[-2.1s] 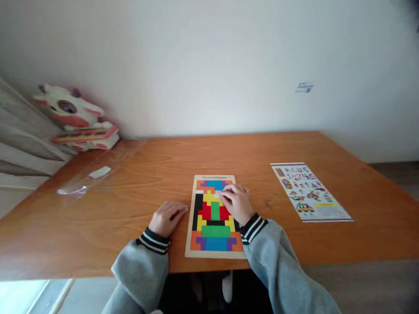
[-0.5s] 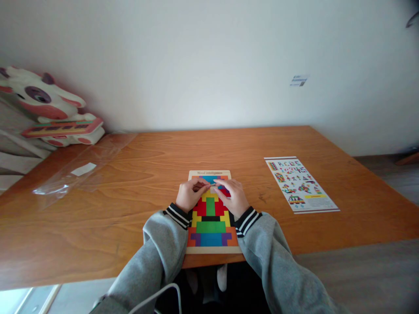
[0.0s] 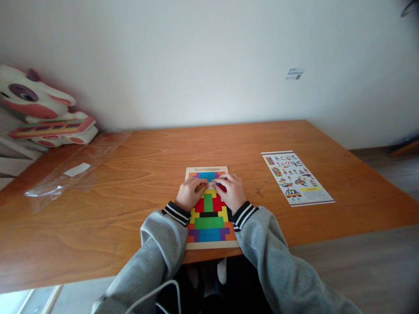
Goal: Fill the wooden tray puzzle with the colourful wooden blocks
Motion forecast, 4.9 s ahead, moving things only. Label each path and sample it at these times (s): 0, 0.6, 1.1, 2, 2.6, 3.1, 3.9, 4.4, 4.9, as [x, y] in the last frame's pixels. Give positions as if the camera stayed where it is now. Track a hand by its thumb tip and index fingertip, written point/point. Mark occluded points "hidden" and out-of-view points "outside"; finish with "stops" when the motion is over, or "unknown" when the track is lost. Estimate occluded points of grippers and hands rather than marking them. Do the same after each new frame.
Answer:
wooden puzzle tray: [209, 206] [209, 206] [209, 206] [209, 206] [209, 206] [209, 206] [209, 206] [225, 191] [182, 192]
small white block: [210, 185] [211, 185] [211, 187] [211, 187] [211, 187] [211, 187] [211, 187] [220, 170] hidden
left hand: [208, 186]/[209, 185] [207, 188]/[212, 186] [165, 176]/[157, 192] [146, 188]/[140, 196] [147, 198]/[140, 208] [168, 207]/[163, 219] [213, 252]/[197, 219] [225, 247]/[205, 206] [128, 221]/[132, 208]
right hand: [213, 184]/[212, 183] [210, 190]/[209, 189] [247, 172]/[261, 182] unknown

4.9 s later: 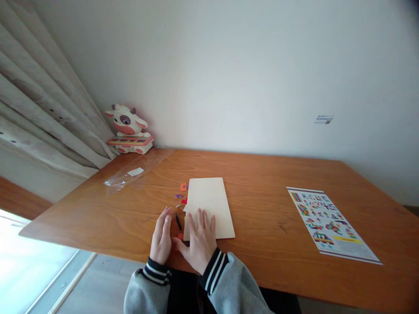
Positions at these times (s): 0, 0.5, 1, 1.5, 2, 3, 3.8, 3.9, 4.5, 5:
wooden puzzle tray: [208, 206] [211, 205] [233, 183] [248, 193] [246, 200] [244, 214] [256, 213] [258, 215] [246, 216] [245, 218]
pile of colourful wooden blocks: [183, 201] [183, 201] [183, 201] [183, 201] [183, 201] [200, 204] [205, 204] [206, 204] [206, 200] [204, 199]
left hand: [169, 218]/[170, 209] [181, 222]/[182, 215] [203, 241]/[198, 216] [203, 239]/[198, 215] [204, 241]/[198, 214] [210, 233]/[212, 216] [231, 237]/[237, 219] [226, 233]/[231, 215] [213, 221]/[217, 209] [203, 220]/[207, 213]
right hand: [177, 239]/[188, 214] [188, 230]/[193, 211] [243, 211]/[245, 193] [288, 204]/[287, 201] unknown

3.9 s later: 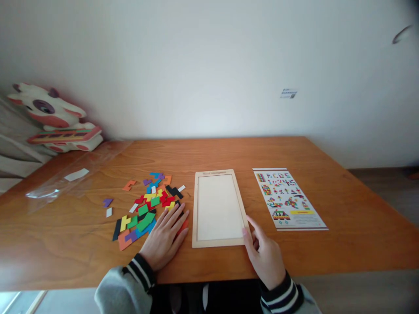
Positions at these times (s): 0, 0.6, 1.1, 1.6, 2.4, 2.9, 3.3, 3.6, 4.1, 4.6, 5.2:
wooden puzzle tray: [218, 206] [204, 210] stops
pile of colourful wooden blocks: [149, 208] [150, 203] [146, 203] [143, 207] [142, 207] [140, 206] [143, 208] stops
green square block: hidden hidden hidden hidden [120, 237] [120, 237] [134, 229] [142, 225] [139, 226] [178, 233] [188, 240]
left hand: [185, 230]/[190, 211] [170, 221]/[175, 206] [154, 224]/[158, 214] [135, 237]/[133, 223] [138, 236]/[140, 223] [154, 226]/[155, 217] [147, 224]/[151, 216] [150, 226]/[151, 215] [147, 225]/[151, 216] [172, 238]/[181, 231] [189, 247]/[193, 240]
right hand: [245, 230]/[246, 217] [230, 235]/[230, 218] [227, 238]/[228, 223] [230, 235]/[234, 221] [232, 237]/[235, 222] [230, 238]/[233, 223] [222, 229]/[221, 216] [225, 228]/[223, 219] [223, 230]/[221, 222] [222, 229]/[220, 223] [223, 230]/[219, 225]

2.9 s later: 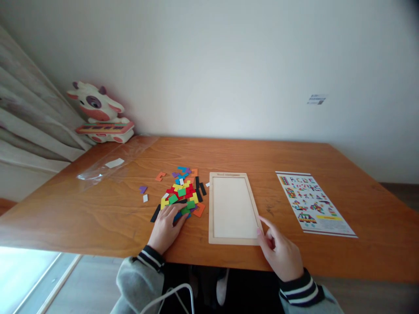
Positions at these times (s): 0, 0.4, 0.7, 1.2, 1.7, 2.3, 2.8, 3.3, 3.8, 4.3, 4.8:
green square block: [185, 211] [188, 209] [190, 207] [183, 209] [218, 219] [222, 228] [218, 231] [214, 236] stops
green square block: [191, 205] [191, 205] [191, 205] [191, 205] [191, 205] [191, 205] [191, 205] [191, 205] [196, 204] [196, 206] [232, 226]
left hand: [188, 213]/[187, 206] [182, 211]/[184, 204] [185, 213]/[184, 204] [183, 212]/[184, 205] [207, 224]/[215, 219] [222, 235]/[225, 229] [225, 245]/[227, 238] [197, 208]/[199, 197] [195, 206]/[196, 200] [197, 209]/[195, 202] [227, 236]/[232, 228]
right hand: [259, 231]/[260, 219] [252, 222]/[250, 210] [254, 222]/[252, 214] [252, 223]/[249, 217] [252, 223]/[248, 218] [252, 223]/[247, 219] [251, 224]/[247, 221] [250, 224]/[247, 222] [250, 225]/[246, 222] [243, 229]/[237, 226] [234, 231]/[231, 219]

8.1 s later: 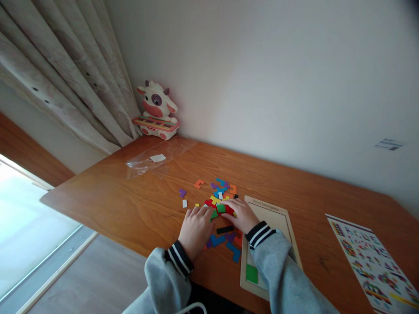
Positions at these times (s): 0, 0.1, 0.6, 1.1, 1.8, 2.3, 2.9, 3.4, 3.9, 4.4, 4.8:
wooden puzzle tray: [270, 239] [270, 239] [270, 239] [270, 239] [270, 239] [270, 239] [270, 239] [270, 239] [270, 239] [270, 239] [277, 247]
green square block: [214, 215] [213, 214] [216, 217] [267, 213] [276, 214] [274, 215] [274, 209] [292, 220] stops
green square block: [221, 208] [221, 209] [224, 215] [255, 219] [301, 224] [304, 221] [311, 220] [323, 230] stops
left hand: [214, 221]/[215, 214] [215, 219]/[214, 212] [220, 218]/[221, 212] [258, 215]/[259, 211] [258, 219]/[261, 216] [263, 216]/[262, 204] [255, 208]/[256, 204] [254, 208]/[254, 204] [267, 290]/[273, 281] [247, 255]/[252, 248] [243, 250]/[248, 240]
right hand: [222, 214]/[219, 204] [222, 214]/[219, 204] [225, 207]/[221, 207] [289, 219]/[281, 215] [279, 222]/[276, 217] [282, 221]/[277, 215] [283, 222]/[276, 216] [290, 227]/[284, 219] [300, 280]/[299, 282] [301, 280]/[295, 276] [311, 271]/[307, 261]

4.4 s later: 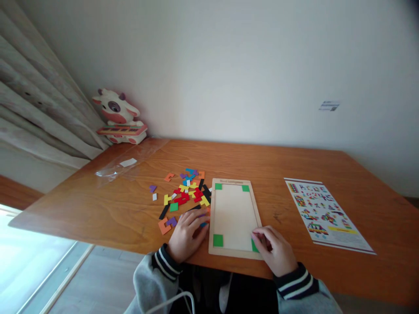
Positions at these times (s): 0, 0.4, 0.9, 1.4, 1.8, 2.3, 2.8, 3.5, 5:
wooden puzzle tray: [234, 216] [239, 215] [244, 217] [223, 215] [245, 216] [240, 216] [233, 216] stops
left hand: [207, 226]/[211, 220] [205, 224]/[210, 215] [207, 225]/[209, 213] [198, 217]/[199, 206] [211, 218]/[212, 205] [213, 197]/[213, 185] [208, 191]/[212, 181] [207, 192]/[210, 185] [223, 252]/[221, 239]
right hand: [254, 235]/[253, 234] [264, 226]/[264, 220] [268, 227]/[268, 218] [250, 222]/[249, 215] [268, 227]/[270, 220] [267, 226]/[267, 219] [258, 224]/[259, 217] [259, 225]/[255, 215] [243, 256]/[249, 241]

